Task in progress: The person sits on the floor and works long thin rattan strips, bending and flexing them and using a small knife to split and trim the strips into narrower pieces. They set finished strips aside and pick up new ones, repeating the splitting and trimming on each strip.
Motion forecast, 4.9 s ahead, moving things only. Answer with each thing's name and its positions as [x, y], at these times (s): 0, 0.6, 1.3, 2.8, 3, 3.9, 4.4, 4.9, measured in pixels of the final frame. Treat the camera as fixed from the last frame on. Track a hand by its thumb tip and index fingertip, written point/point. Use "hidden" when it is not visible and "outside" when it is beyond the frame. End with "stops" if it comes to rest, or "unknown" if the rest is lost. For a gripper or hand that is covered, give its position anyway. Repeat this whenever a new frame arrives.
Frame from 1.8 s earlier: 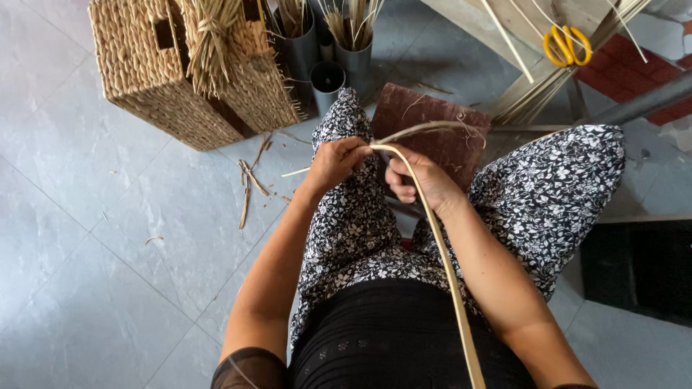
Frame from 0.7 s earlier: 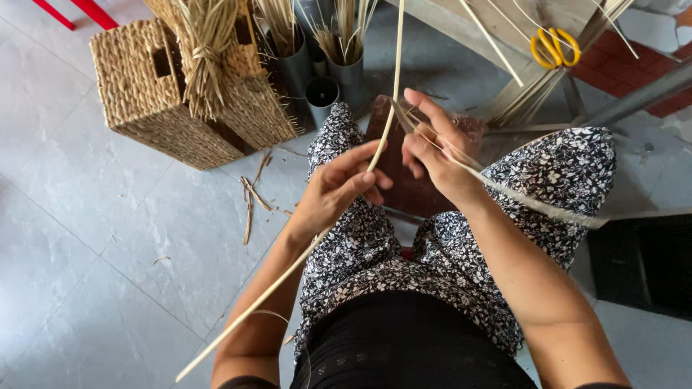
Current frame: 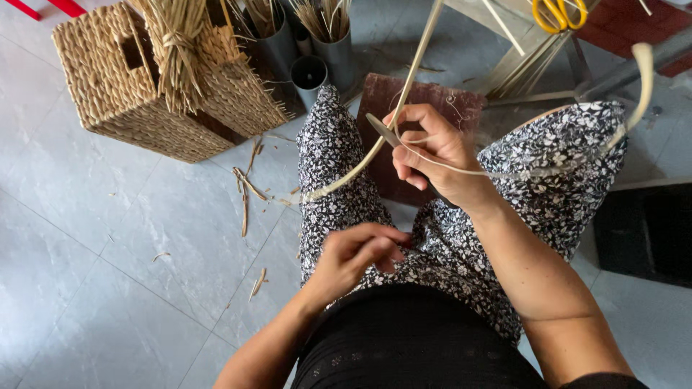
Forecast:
small knife with dark handle: [400, 147] [396, 157] [400, 174] [405, 213] [416, 211] [575, 85] outside [513, 12]
long pale rattan strip: [390, 128] [390, 153] [392, 175] [350, 144] [294, 113] [237, 117] [340, 157] [351, 167]
thin rattan shaving strip: [530, 174] [505, 236] [463, 320] [489, 291] [466, 267] [513, 65] outside outside
left hand: [386, 239]/[403, 236] [378, 173]/[384, 163] [384, 192]/[391, 188] [350, 158]/[361, 155] [300, 139]/[312, 135] [243, 132]/[252, 126] [326, 182]/[335, 170] [337, 183]/[347, 171]
right hand: [396, 148]/[389, 127] [399, 170]/[388, 138] [401, 184]/[393, 158] [395, 228]/[390, 235] [405, 225]/[400, 232] [558, 59]/[546, 67] outside outside

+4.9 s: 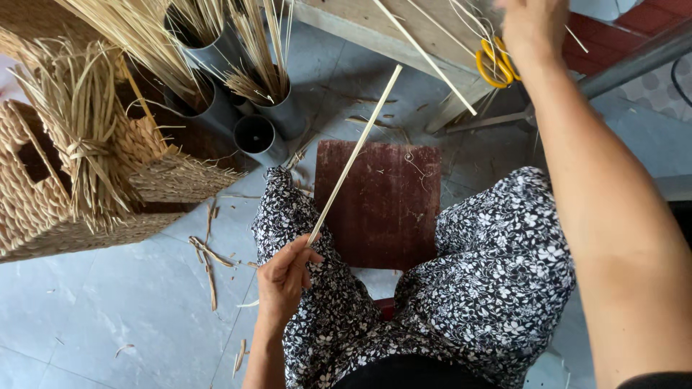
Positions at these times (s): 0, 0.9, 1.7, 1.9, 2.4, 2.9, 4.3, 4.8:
small knife with dark handle: [456, 57] [351, 193] [386, 275] [391, 310] [381, 346] [393, 334] [384, 340] [378, 333]
long pale rattan strip: [316, 231] [325, 214] [306, 292] [313, 300] [292, 325] [278, 330] [273, 334] [274, 336]
left hand: [305, 252]/[313, 237] [320, 232]/[314, 195] [310, 293]/[317, 281] [312, 303]/[322, 289] [328, 315]/[341, 303] [337, 316]/[347, 301] [345, 328]/[355, 314] [343, 323]/[354, 312]
right hand: outside/[486, 1] [330, 219]/[328, 209] [401, 298]/[378, 269] [402, 316]/[368, 280] [390, 350]/[354, 291] [407, 328]/[364, 297] [402, 331]/[367, 316] [396, 325]/[363, 312]

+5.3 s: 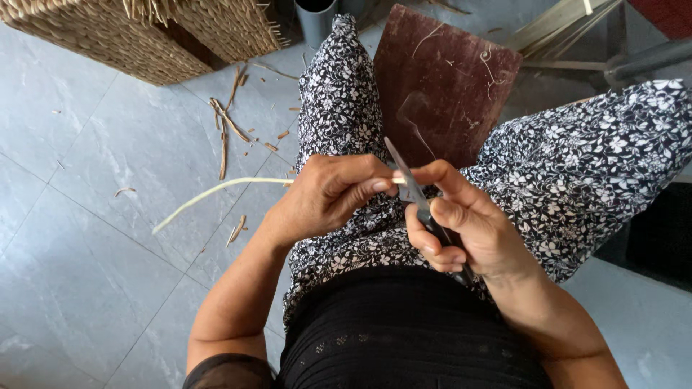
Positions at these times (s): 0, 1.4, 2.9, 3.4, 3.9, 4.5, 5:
small knife with dark handle: [422, 205] [415, 184] [427, 195] [422, 179] [422, 186] stops
left hand: [392, 184]/[394, 182] [395, 172]/[396, 175] [401, 194]/[397, 193] [397, 177]/[394, 178] [398, 180]/[394, 179] [391, 176]/[394, 175] [398, 185]/[401, 179]
right hand: [443, 197]/[408, 181] [431, 183]/[409, 175] [449, 189]/[423, 190] [438, 177]/[414, 175] [440, 182]/[418, 174] [441, 182]/[412, 174] [440, 175]/[425, 181]

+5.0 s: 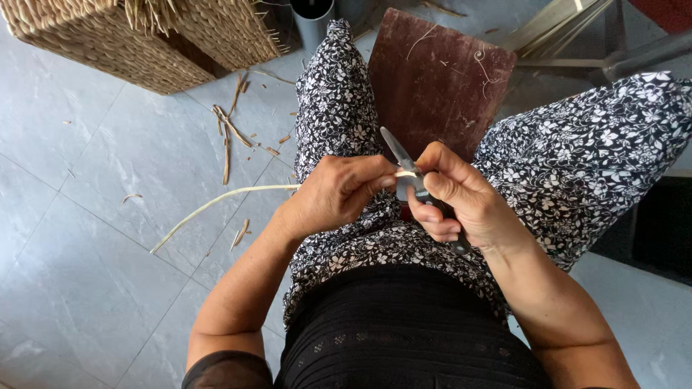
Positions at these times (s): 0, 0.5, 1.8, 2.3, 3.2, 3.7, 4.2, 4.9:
small knife with dark handle: [417, 184] [415, 180] hidden hidden [543, 187] [629, 196] [455, 226] [477, 160]
long pale rattan strip: [314, 185] [314, 186] [317, 217] [322, 239] [354, 273] [365, 211] [386, 213] [386, 148]
left hand: [393, 184]/[396, 178] [393, 179]/[395, 177] [390, 322]/[416, 332] [380, 334]/[385, 339] [369, 282]/[352, 271] [366, 215]/[354, 210] [349, 211]/[349, 207] [386, 154]/[383, 155]
right hand: [434, 173]/[420, 179] [432, 172]/[412, 177] [515, 327]/[479, 335] unknown

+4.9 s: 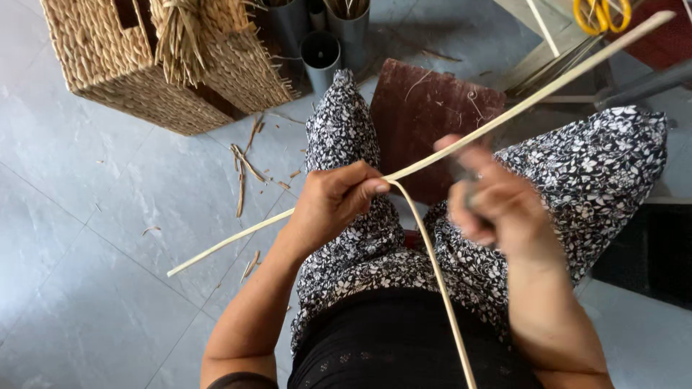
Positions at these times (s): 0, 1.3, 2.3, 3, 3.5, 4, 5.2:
small knife with dark handle: [469, 189] [412, 170] [418, 147] [404, 148] [398, 159] [397, 131] [399, 55]
long pale rattan strip: [387, 179] [390, 156] [378, 143] [384, 131] [381, 133] [377, 124] [389, 156]
left hand: [386, 185]/[384, 186] [362, 165]/[363, 166] [370, 144]/[368, 146] [357, 138]/[358, 138] [362, 129]/[363, 127] [362, 122]/[362, 123] [389, 69]/[407, 96]
right hand: [480, 193]/[444, 152] [419, 166]/[398, 149] [418, 137]/[402, 124] [403, 139]/[385, 127] [390, 142]/[376, 130] [399, 128]/[383, 113] [405, 66]/[396, 39]

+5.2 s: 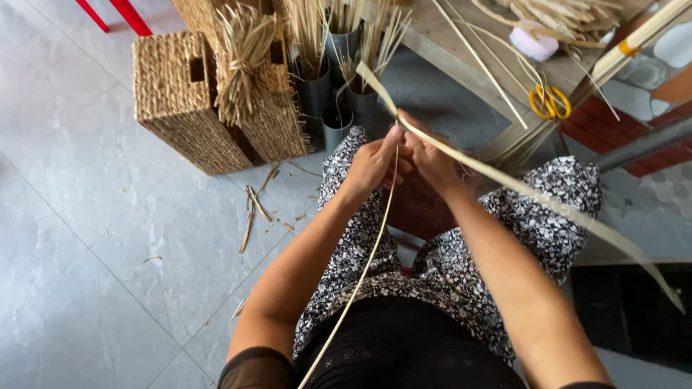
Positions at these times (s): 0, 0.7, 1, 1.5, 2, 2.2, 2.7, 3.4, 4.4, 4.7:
small knife with dark handle: [401, 122] [404, 124] [427, 166] [535, 71] [423, 180] [462, 152] [469, 136] [460, 122] [431, 160] [389, 212]
long pale rattan strip: [389, 200] [385, 214] [392, 216] [361, 220] [379, 199] [363, 192] [369, 177] [393, 188] [391, 180] [379, 208]
narrow split rattan strip: [508, 182] [425, 218] [429, 223] [394, 256] [441, 169] [475, 157] [475, 138] [470, 116] stops
left hand: [394, 130]/[406, 154] [396, 159]/[411, 171] [403, 165]/[416, 180] [376, 190]/[387, 204] [388, 130]/[401, 135] [383, 134]/[395, 131] [378, 157]/[390, 156] [403, 182]/[408, 191] [282, 208]/[288, 190] [382, 195]/[402, 181]
right hand: [406, 131]/[400, 111] [414, 140]/[417, 114] [431, 123]/[432, 101] [529, 75]/[523, 79] [409, 184]/[405, 185] [444, 149]/[442, 156] [457, 137]/[468, 137] [443, 118]/[444, 123] [409, 166]/[406, 172] [375, 211]/[378, 206]

